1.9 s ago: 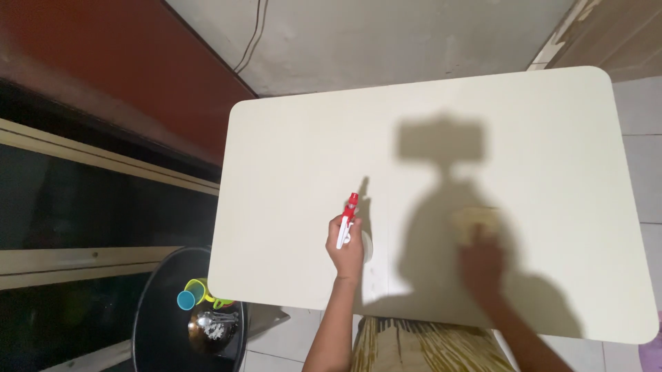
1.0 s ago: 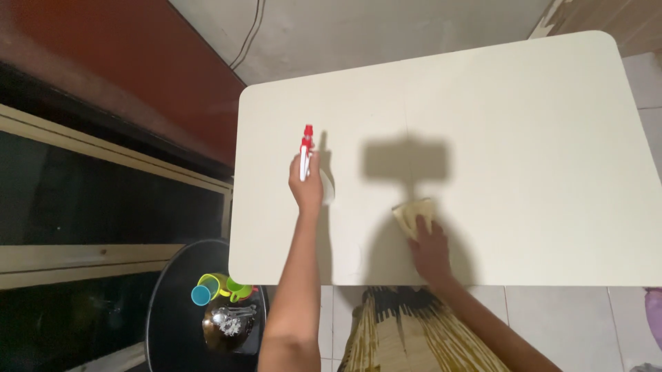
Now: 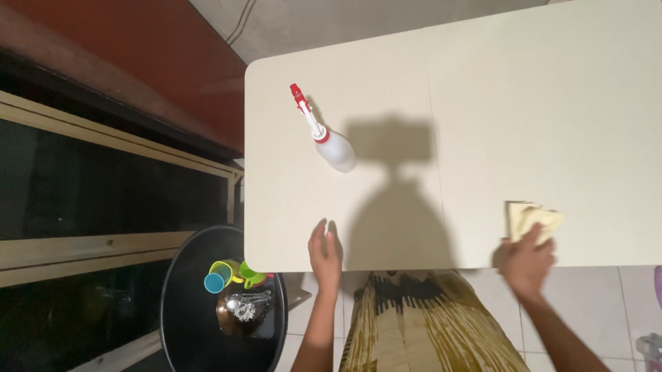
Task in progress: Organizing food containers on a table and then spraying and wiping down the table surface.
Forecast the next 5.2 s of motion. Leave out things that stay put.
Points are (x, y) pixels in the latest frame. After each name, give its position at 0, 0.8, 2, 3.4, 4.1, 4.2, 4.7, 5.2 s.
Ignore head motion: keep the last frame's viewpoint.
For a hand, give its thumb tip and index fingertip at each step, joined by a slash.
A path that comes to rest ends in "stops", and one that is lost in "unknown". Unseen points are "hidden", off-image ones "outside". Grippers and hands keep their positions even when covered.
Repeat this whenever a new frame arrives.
white spray bottle with red nozzle: (327, 142) (327, 142) (319, 165) (386, 91) (420, 111) stops
pale yellow cloth: (531, 222) (479, 180) (558, 93) (346, 176) (333, 115) (329, 121) (454, 166) (413, 182)
left hand: (331, 233)/(324, 222) (300, 265)/(297, 258) (331, 157)/(318, 152) (391, 85)/(375, 70) (362, 173)/(341, 158) (309, 222)/(296, 217) (294, 264)/(301, 257) (292, 264)/(298, 256)
right hand: (517, 224)/(550, 227) (456, 197)/(484, 177) (537, 109)/(570, 95) (373, 182)/(377, 158) (332, 147)/(330, 124) (329, 140)/(330, 118) (445, 186)/(462, 165) (405, 205)/(415, 179)

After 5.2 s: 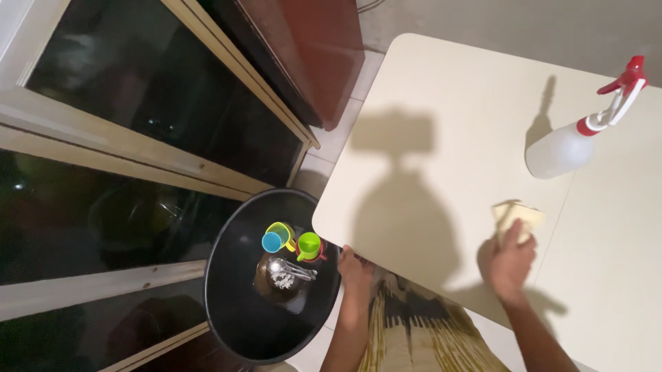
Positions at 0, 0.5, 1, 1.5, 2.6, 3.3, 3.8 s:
pale yellow cloth: (516, 222) (522, 229) (353, 224) (318, 223) (430, 128) (436, 87) (373, 90)
left hand: (345, 246)/(353, 241) (346, 245)/(356, 247) (314, 292)/(324, 283) (299, 309)/(307, 302) (320, 246)/(327, 238) (306, 251)/(321, 240) (315, 246)/(318, 240)
right hand: (497, 241)/(520, 220) (499, 244)/(525, 226) (353, 246)/(354, 222) (329, 239)/(325, 218) (419, 137)/(431, 128) (431, 102)/(442, 87) (384, 107)/(379, 90)

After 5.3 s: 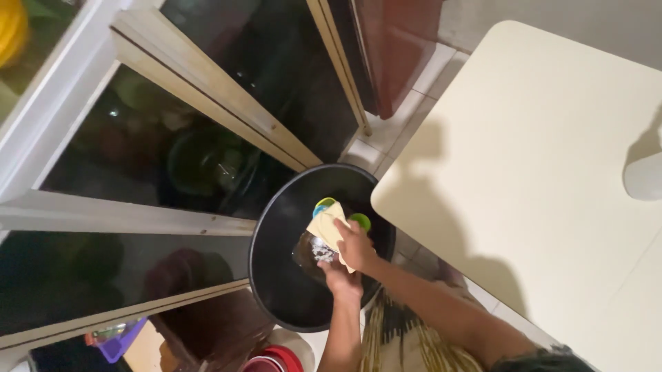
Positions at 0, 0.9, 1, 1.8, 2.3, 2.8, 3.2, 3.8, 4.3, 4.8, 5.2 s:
pale yellow cloth: (329, 229) (478, 200) (563, 226) (480, 220) (606, 233) (354, 238) (481, 171) (565, 248) (557, 270) (344, 222) (490, 256)
left hand: (319, 261)/(341, 250) (341, 245)/(359, 240) (347, 243)/(363, 239) (350, 240)/(363, 235) (366, 231)/(376, 228) (332, 258)/(347, 250) (312, 273)/(325, 265) (342, 242)/(356, 240) (345, 237)/(359, 235) (321, 239)/(340, 235) (449, 228)/(456, 222)
right hand: (344, 241)/(340, 217) (479, 219)/(489, 206) (542, 238)/(567, 225) (504, 206)/(489, 204) (601, 241)/(631, 233) (370, 246)/(367, 227) (482, 175)/(509, 164) (577, 260)/(592, 253) (543, 289)/(567, 279) (353, 244)/(351, 217) (530, 253)/(536, 236)

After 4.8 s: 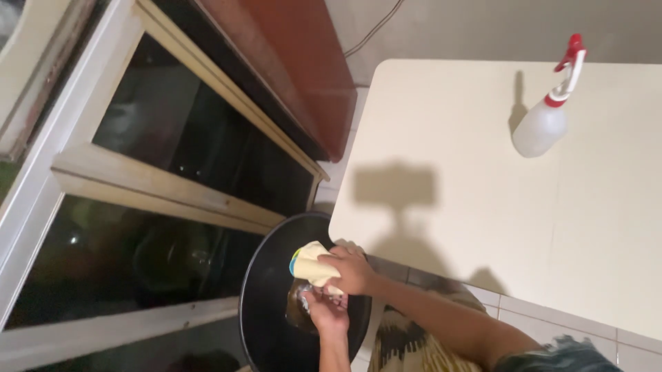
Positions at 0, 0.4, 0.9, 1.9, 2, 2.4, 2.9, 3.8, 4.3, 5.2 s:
pale yellow cloth: (314, 266) (449, 247) (590, 212) outside outside (640, 235) (634, 201) (627, 228) (641, 240) (642, 216)
left hand: (304, 290)/(321, 278) (404, 236)/(411, 228) (562, 207)/(567, 194) (656, 123)/outside (598, 208)/(624, 194) (545, 264)/(542, 252) (559, 205)/(530, 198) (556, 220)/(542, 203) (558, 205)/(566, 185) (600, 214)/(593, 215)
right hand: (330, 284)/(319, 259) (477, 232)/(479, 215) (614, 229)/(636, 198) outside outside outside outside outside outside outside

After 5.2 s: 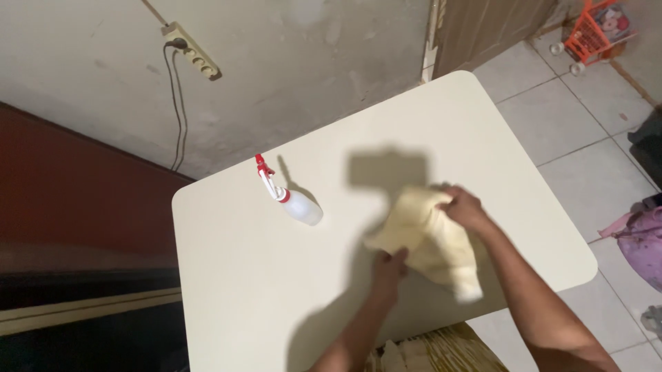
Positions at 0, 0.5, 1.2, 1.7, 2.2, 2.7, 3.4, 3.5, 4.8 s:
white spray bottle with red nozzle: (292, 200) (292, 200) (292, 200) (292, 200) (292, 200) (292, 200) (292, 200) (292, 200) (312, 300)
pale yellow cloth: (429, 238) (421, 263) (399, 251) (396, 253) (378, 219) (395, 263) (393, 259) (394, 259) (375, 203)
left hand: (403, 251)/(403, 252) (382, 288)/(392, 281) (365, 267)/(365, 279) (375, 265)/(361, 260) (361, 243)/(357, 228) (381, 278)/(373, 276) (310, 226)/(293, 221) (307, 213)/(275, 204) (332, 279)/(328, 276)
right hand: (436, 207)/(436, 188) (480, 261)/(463, 261) (437, 235)/(441, 238) (388, 241)/(373, 227) (398, 218)/(392, 209) (410, 263)/(408, 250) (387, 276)/(376, 252) (387, 276)/(377, 252) (385, 219)/(371, 199)

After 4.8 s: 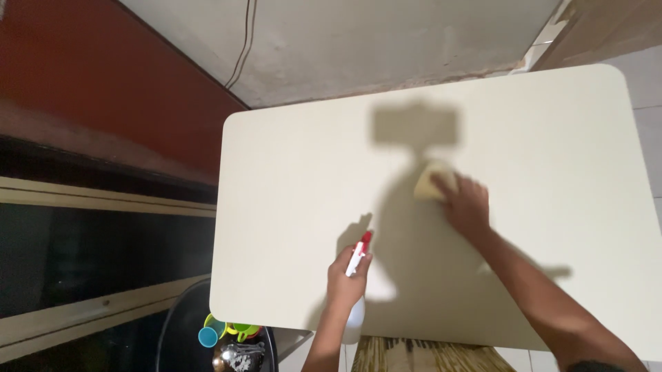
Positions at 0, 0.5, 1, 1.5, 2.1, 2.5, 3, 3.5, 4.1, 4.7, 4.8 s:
white spray bottle with red nozzle: (354, 284) (335, 276) (336, 280) (356, 265) (355, 247) (358, 246) stops
pale yellow cloth: (435, 183) (397, 277) (398, 202) (483, 164) (534, 176) (449, 274) (434, 276) (468, 217) (487, 235) (520, 209) (436, 235)
left hand: (371, 257)/(365, 251) (345, 254)/(338, 243) (345, 258)/(338, 247) (363, 245)/(356, 234) (348, 229)/(336, 215) (353, 229)/(336, 210) (349, 225)/(334, 209) stops
right hand: (441, 203)/(433, 178) (395, 281)/(380, 271) (400, 209)/(394, 194) (472, 182)/(471, 160) (518, 194)/(524, 172) (451, 285)/(444, 269) (432, 284)/(421, 272) (473, 226)/(472, 214) (491, 248)/(500, 228) (515, 219)/(525, 202) (448, 236)/(451, 225)

